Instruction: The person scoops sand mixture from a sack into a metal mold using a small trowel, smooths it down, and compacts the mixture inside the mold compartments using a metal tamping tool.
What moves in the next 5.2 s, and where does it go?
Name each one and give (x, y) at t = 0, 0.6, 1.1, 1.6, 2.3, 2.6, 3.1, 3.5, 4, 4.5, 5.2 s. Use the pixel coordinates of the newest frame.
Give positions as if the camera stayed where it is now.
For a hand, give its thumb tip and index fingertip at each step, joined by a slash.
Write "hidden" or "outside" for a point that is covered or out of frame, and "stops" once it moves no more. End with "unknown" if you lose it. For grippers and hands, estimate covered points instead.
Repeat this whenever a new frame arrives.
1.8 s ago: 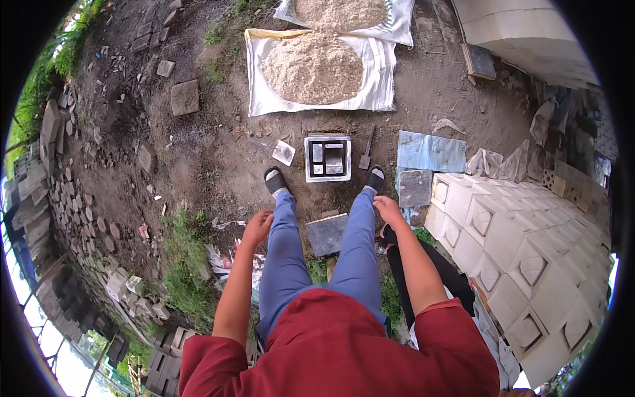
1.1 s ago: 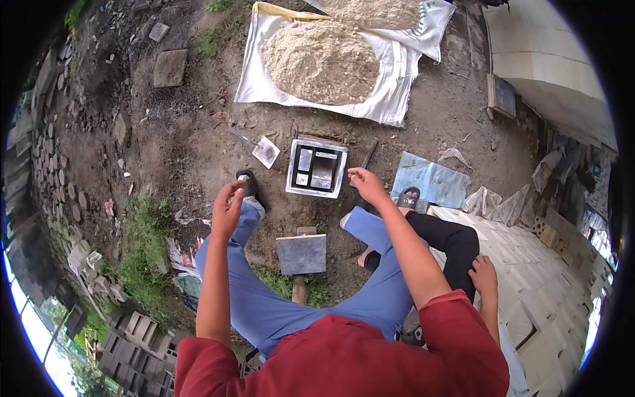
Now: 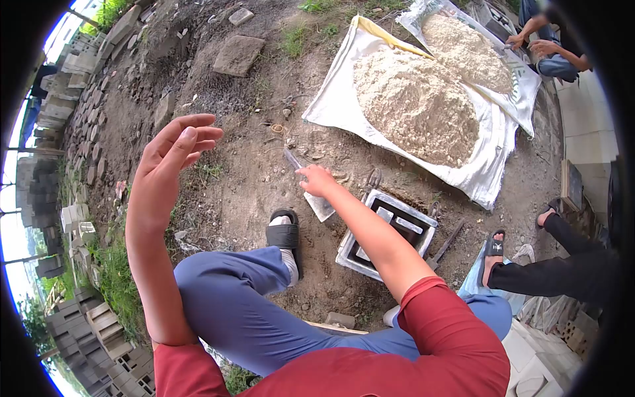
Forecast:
small metal trowel: (314, 194) (316, 190) (326, 209) (366, 197) (408, 243) (404, 218) (432, 199) (444, 195) (444, 190) (440, 187) (435, 181)
left hand: (191, 127)/(212, 121) (243, 149)/(273, 135) (299, 323)/(332, 268) (278, 286)/(306, 241) (338, 273)/(335, 246) (331, 281)/(321, 253) (393, 190)/(384, 179) (391, 192)/(383, 188) (395, 155)/(391, 155) (399, 165)/(400, 156) (398, 151)/(398, 152)
right hand: (300, 185)/(296, 174) (309, 179)/(298, 166) (325, 198)/(321, 195) (396, 199)/(411, 196) (386, 247)/(382, 258) (409, 228)/(410, 227) (428, 217)/(427, 220) (441, 215)/(439, 217) (445, 206)/(450, 202) (445, 205)/(448, 200) (436, 199)/(440, 197)

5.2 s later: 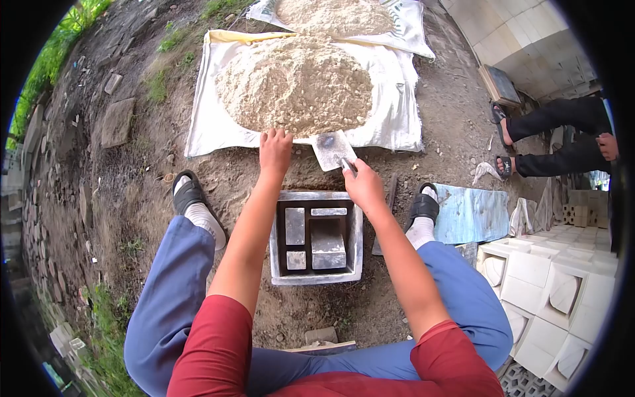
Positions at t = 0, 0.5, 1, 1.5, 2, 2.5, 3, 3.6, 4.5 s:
small metal trowel: (335, 153) (338, 148) (336, 144) (335, 141) (336, 137) (337, 126) (332, 117) (335, 114) (345, 126)
left hand: (285, 143)/(286, 143) (287, 141)/(287, 142) (288, 140)/(287, 142) (288, 140)/(287, 141) (287, 140)/(287, 141) (287, 141)/(287, 141) (288, 140)/(287, 141) (287, 139)/(285, 141) (264, 166)/(264, 165)
right hand: (345, 171)/(351, 166) (347, 161)/(353, 159) (344, 155)/(350, 153) (341, 148)/(346, 147) (343, 144)/(349, 144) (346, 140)/(350, 134) (345, 134)/(350, 128) (345, 135)/(350, 128) (362, 154)/(367, 143)

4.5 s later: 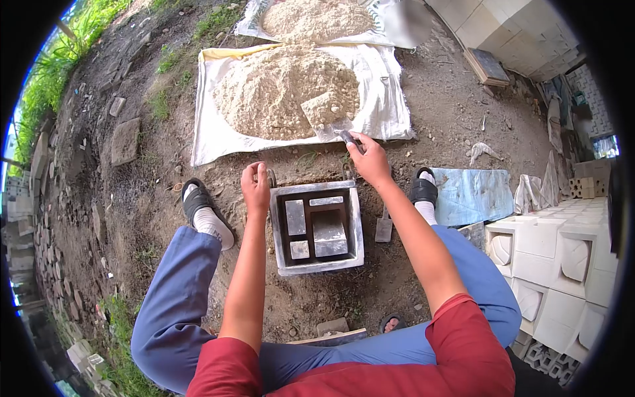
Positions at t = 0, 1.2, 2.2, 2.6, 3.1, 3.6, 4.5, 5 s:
small metal trowel: (330, 120) (341, 225) (342, 227) (325, 226) (314, 225) stops
left hand: (262, 165)/(263, 164) (251, 193)/(266, 185) (254, 202)/(265, 181) (258, 202)/(268, 184) (256, 204)/(268, 187) (259, 204)/(267, 185) (266, 207)/(268, 185) (271, 209)/(271, 186)
right hand: (349, 143)/(353, 133) (381, 234)/(370, 219) (380, 232)/(368, 219) (358, 230)/(348, 215) (345, 223)/(335, 211) stops

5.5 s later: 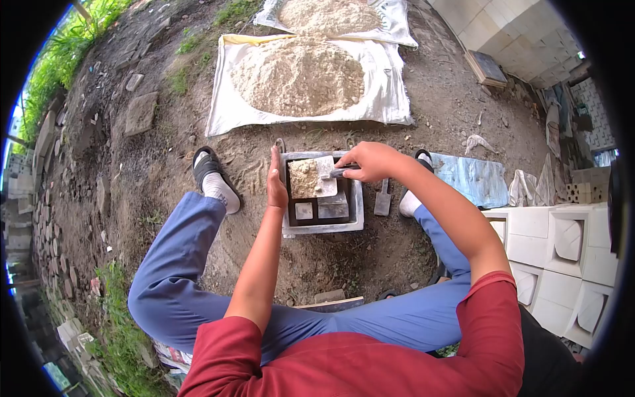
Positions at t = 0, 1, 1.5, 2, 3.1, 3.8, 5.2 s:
right hand: (348, 175)/(342, 168) (347, 176)/(340, 168) (346, 174)/(339, 166) (343, 171)/(337, 163) (339, 172)/(334, 166) stops

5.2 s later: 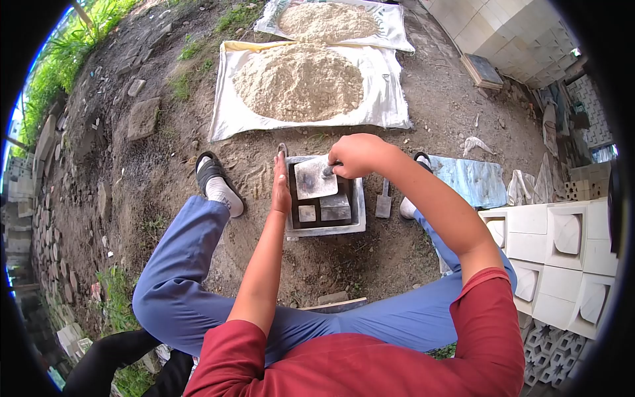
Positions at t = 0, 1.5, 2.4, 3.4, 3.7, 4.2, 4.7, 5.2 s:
small metal trowel: (319, 176) (359, 171) (353, 170) (335, 135) (321, 115) (320, 121) (317, 116) (330, 107)
right hand: (339, 171)/(336, 165) (384, 172)/(379, 164) (380, 170)/(375, 162) (366, 144)/(369, 140) (340, 127)/(344, 123) (334, 128)/(338, 129) (331, 125)/(334, 126) (340, 118)/(344, 120)

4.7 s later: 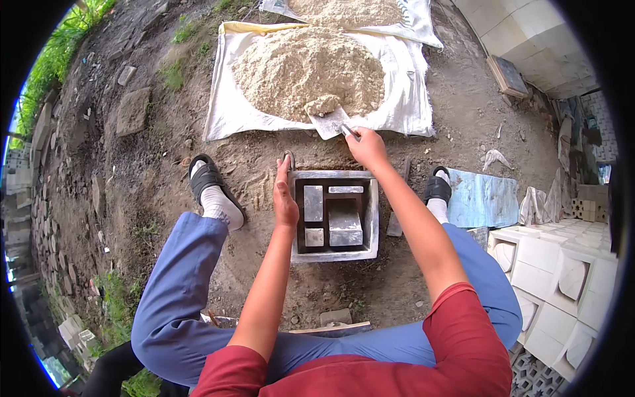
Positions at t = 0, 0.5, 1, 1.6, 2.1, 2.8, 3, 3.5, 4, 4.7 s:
small metal trowel: (331, 122) (348, 113) (337, 111) (348, 137) (355, 207) (338, 250) (336, 250) stops
right hand: (349, 135)/(352, 135) (360, 128)/(364, 129) (353, 128)/(357, 129) (378, 156)/(377, 146) (395, 231)/(391, 217) (377, 258)/(370, 243) (374, 257)/(366, 243) (368, 258)/(363, 243) (364, 259)/(363, 246) (364, 258)/(369, 251)

